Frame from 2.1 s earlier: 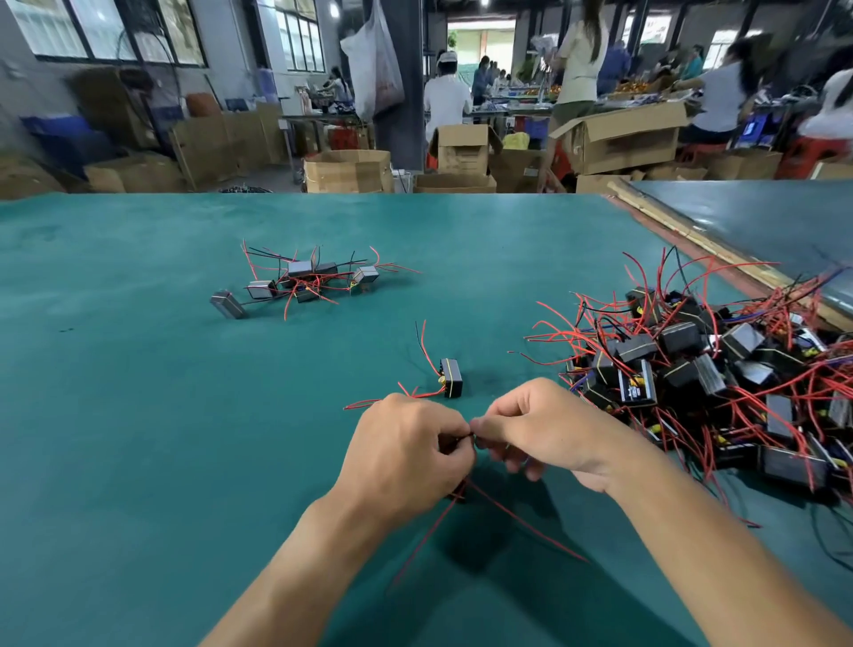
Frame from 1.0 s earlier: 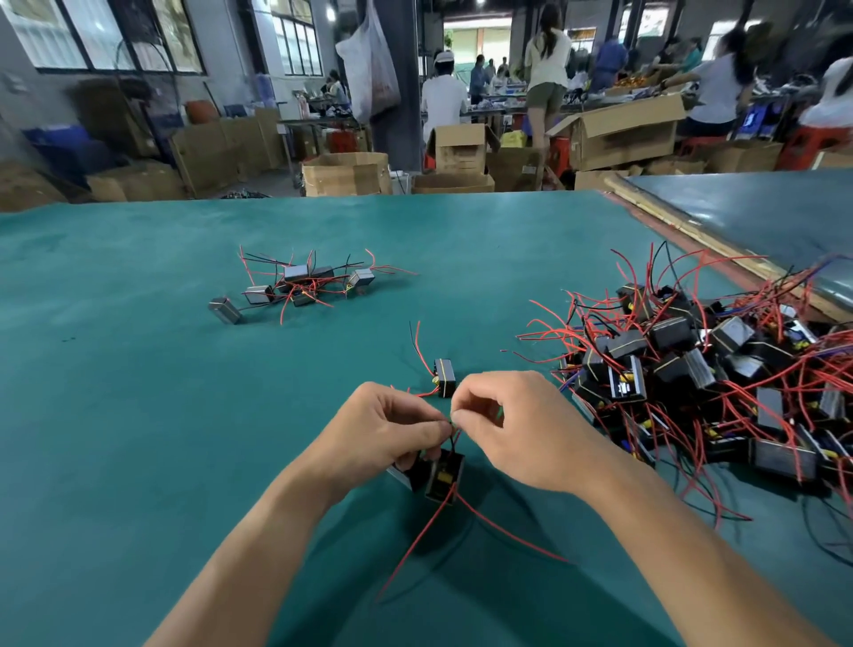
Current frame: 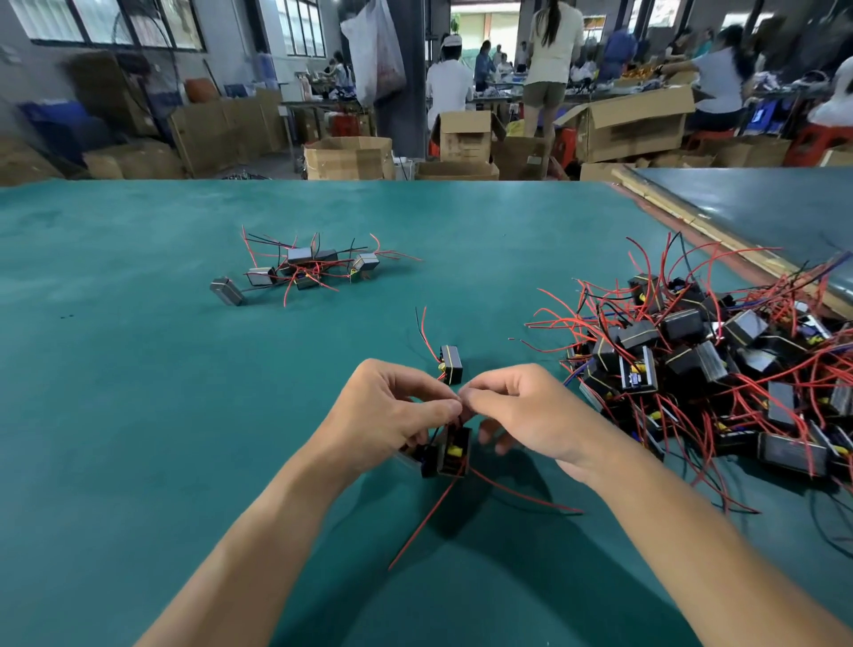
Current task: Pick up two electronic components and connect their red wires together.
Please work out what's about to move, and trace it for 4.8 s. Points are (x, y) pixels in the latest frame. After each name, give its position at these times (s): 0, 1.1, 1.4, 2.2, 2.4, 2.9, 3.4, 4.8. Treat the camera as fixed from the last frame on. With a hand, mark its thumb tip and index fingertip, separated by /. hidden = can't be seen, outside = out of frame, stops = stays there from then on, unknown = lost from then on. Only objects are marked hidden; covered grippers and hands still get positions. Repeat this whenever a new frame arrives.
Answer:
black electronic component with red wires: (454, 451) (457, 465) (457, 472) (457, 472) (458, 473) (460, 478) stops
black electronic component with red wires: (421, 458) (418, 465) (416, 463) (414, 469) (417, 469) (416, 474) (421, 480) (415, 475)
left hand: (458, 406)/(461, 409) (459, 408)/(453, 419) (448, 400)/(451, 405) (453, 412)/(466, 408) (458, 420)/(465, 427) (465, 426)/(461, 434) (466, 431)/(465, 442) (462, 429)/(463, 443)
right hand: (463, 395)/(453, 417) (476, 403)/(473, 411) (471, 410)/(470, 418) (471, 408)/(470, 415) (469, 408)/(468, 413) (465, 412)/(468, 417) (473, 423)/(483, 440) (471, 427)/(465, 426)

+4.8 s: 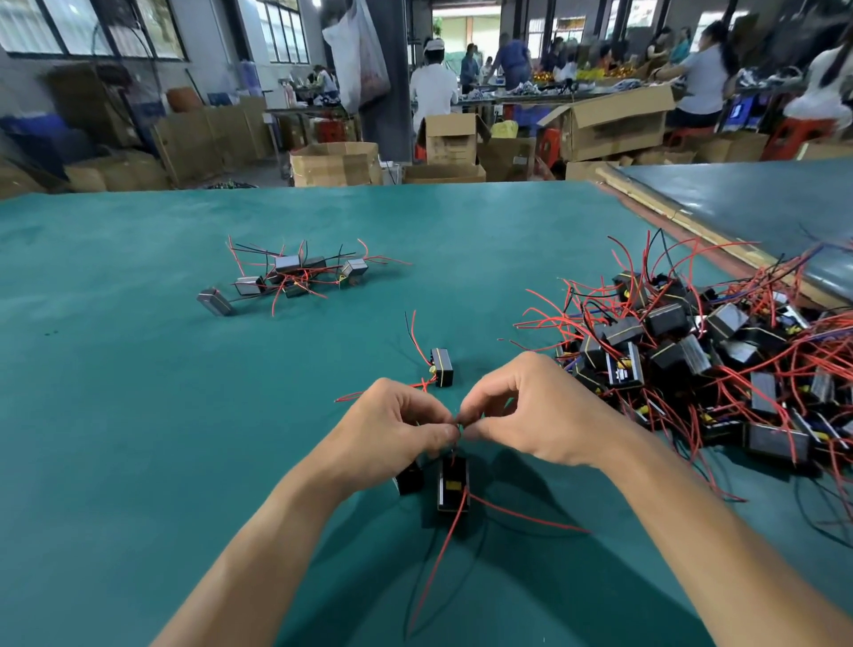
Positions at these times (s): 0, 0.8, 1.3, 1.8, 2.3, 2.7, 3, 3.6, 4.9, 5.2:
black electronic component with red wires: (453, 483) (452, 488) (454, 490) (456, 481) (456, 485) (478, 480) (471, 475) (464, 470) (463, 476) (460, 469)
black electronic component with red wires: (408, 479) (409, 486) (411, 486) (414, 485) (420, 483) (425, 481) (428, 479) hidden (418, 482) (415, 479)
left hand: (454, 432)/(455, 445) (457, 435)/(456, 453) (459, 436)/(460, 451) (455, 429)/(461, 440) (466, 433)/(463, 448) (471, 436)/(474, 447) (463, 420)/(465, 434) (458, 425)/(455, 446) (462, 436)/(461, 448) (454, 432)/(458, 442)
right hand: (462, 429)/(456, 428) (460, 427)/(467, 443) (464, 430)/(476, 438) (458, 425)/(461, 433) (469, 437)/(482, 447) (485, 426)/(491, 437) (476, 430)/(487, 440) (464, 422)/(477, 434) (468, 426)/(474, 435) (457, 419)/(460, 423)

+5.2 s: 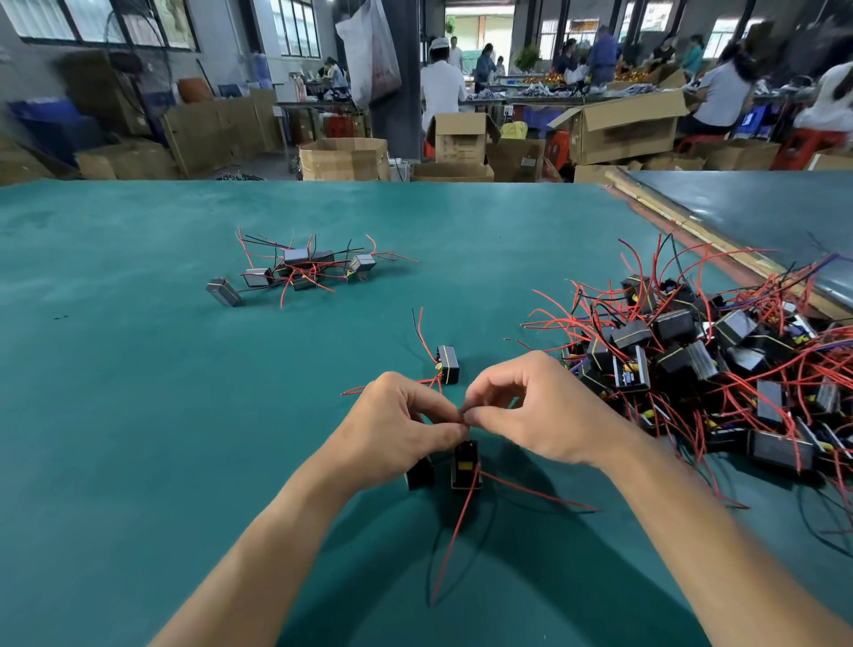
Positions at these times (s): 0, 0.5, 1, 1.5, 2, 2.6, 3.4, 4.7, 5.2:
black electronic component with red wires: (465, 466) (461, 462) (463, 460) (463, 463) (463, 462) (464, 469) (463, 464) (455, 446) (451, 442)
left hand: (460, 429)/(464, 438) (460, 427)/(465, 437) (460, 420)/(465, 430) (460, 426)/(465, 437) (455, 419)/(458, 434) (470, 439)/(475, 444) (456, 422)/(462, 435) (457, 400)/(459, 414) (446, 402)/(444, 406)
right hand: (463, 416)/(466, 420) (471, 419)/(475, 434) (468, 425)/(470, 431) (468, 419)/(474, 430) (460, 411)/(468, 417) (479, 440)/(491, 450) (464, 412)/(469, 427) (479, 390)/(478, 413) (484, 406)/(477, 418)

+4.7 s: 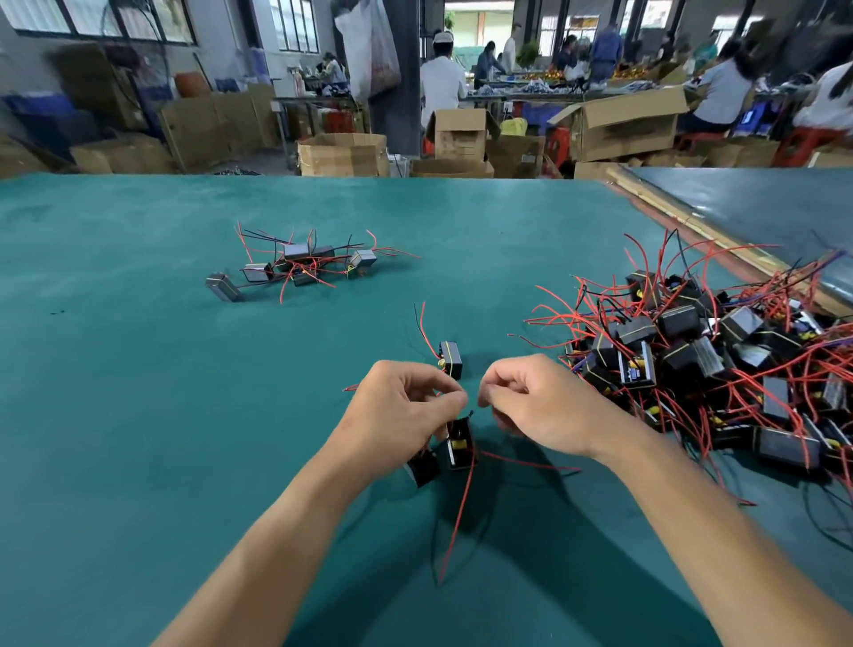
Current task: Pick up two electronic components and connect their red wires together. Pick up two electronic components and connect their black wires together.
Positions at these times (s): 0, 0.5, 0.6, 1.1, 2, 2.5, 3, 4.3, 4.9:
black electronic component with red wires: (458, 444) (455, 439) (455, 440) (457, 432) (457, 422) (451, 440) (582, 279) hidden hidden
black electronic component with red wires: (422, 467) (419, 467) (419, 465) (417, 468) (424, 448) (418, 449) (541, 276) hidden hidden
black electronic component with red and black wires: (450, 359) (450, 359) (450, 359) (450, 359) (450, 359) (450, 359) (450, 359) (445, 388) (461, 379)
black electronic component with red and black wires: (296, 251) (296, 251) (296, 251) (296, 251) (296, 251) (296, 251) (296, 251) (290, 250) (344, 293)
left hand: (461, 397)/(463, 411) (450, 399)/(448, 403) (446, 400)/(447, 400) (450, 402)/(439, 403) (429, 371)/(416, 373) (392, 372)/(403, 375) (372, 361)/(379, 373) (324, 285)/(303, 265) (358, 299)/(357, 326)
right hand: (483, 388)/(482, 410) (488, 403)/(481, 416) (486, 404)/(482, 419) (446, 453)/(460, 423) (429, 456)/(454, 362) (424, 463)/(416, 425) (560, 304)/(556, 260) (433, 406)/(431, 394) (436, 388)/(450, 384)

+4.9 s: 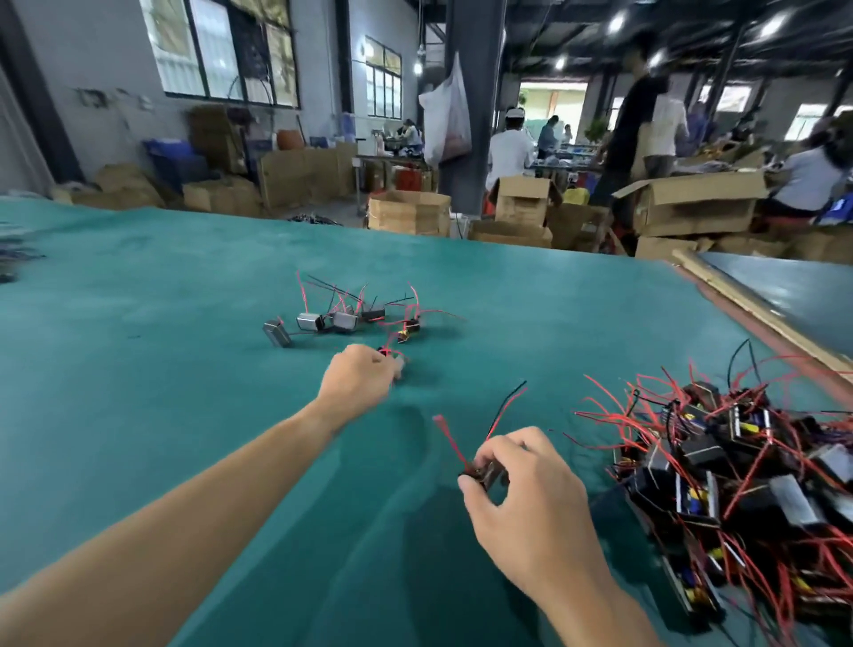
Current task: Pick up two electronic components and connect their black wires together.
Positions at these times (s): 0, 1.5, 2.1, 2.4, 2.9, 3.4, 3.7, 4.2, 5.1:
black electronic component with red and black wires: (485, 475) (513, 510) (505, 521) (495, 518) (474, 551) (470, 553) stops
black electronic component with red and black wires: (392, 360) (443, 484) (442, 484) (442, 484) (443, 483) (415, 479) stops
black electronic component with red and black wires: (381, 355) (416, 468) (400, 469) (393, 460) (373, 408) stops
left hand: (394, 363)/(389, 390) (419, 468)/(433, 456) (417, 469)/(418, 466) (413, 461)/(416, 460) (435, 467)/(434, 418) (442, 488)/(442, 475) (430, 468)/(431, 477) (420, 476)/(421, 479) (427, 480)/(422, 489)
right hand: (457, 477)/(473, 475) (504, 520)/(505, 497) (498, 530)/(500, 499) (493, 512)/(486, 512) (509, 562)/(495, 566) (486, 570)/(477, 567) (493, 524)/(490, 538) (507, 514)/(503, 529) (516, 501)/(538, 527)

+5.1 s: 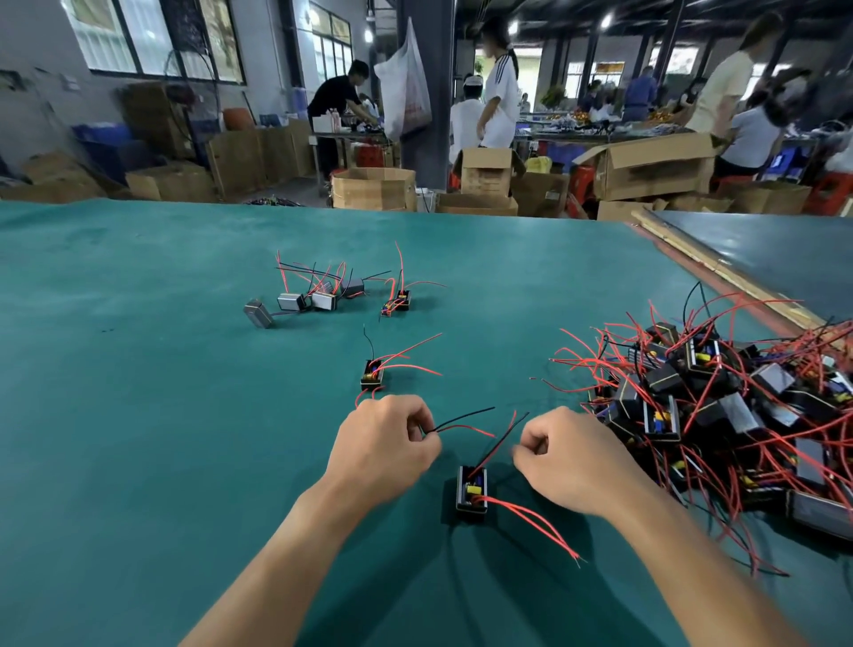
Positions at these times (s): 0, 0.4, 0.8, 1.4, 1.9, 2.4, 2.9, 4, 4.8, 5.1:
black electronic component with red and black wires: (472, 491) (470, 490) (465, 495) (464, 497) (464, 495) (466, 494) (445, 526) (453, 509) stops
left hand: (430, 435)/(427, 442) (438, 419)/(423, 436) (429, 412)/(422, 431) (433, 426)/(422, 436) (448, 434)/(420, 456) (438, 428)/(432, 408) (466, 434)/(454, 441) (470, 450)/(463, 458) (465, 445)/(453, 453) (473, 445)/(445, 454)
right hand: (511, 444)/(533, 464) (520, 419)/(520, 415) (516, 441)/(523, 451) (472, 443)/(480, 434) (476, 439)/(481, 417) (483, 435)/(499, 394) (481, 427)/(476, 420) (497, 408)/(487, 419) (494, 413)/(491, 415) (496, 410)/(492, 413)

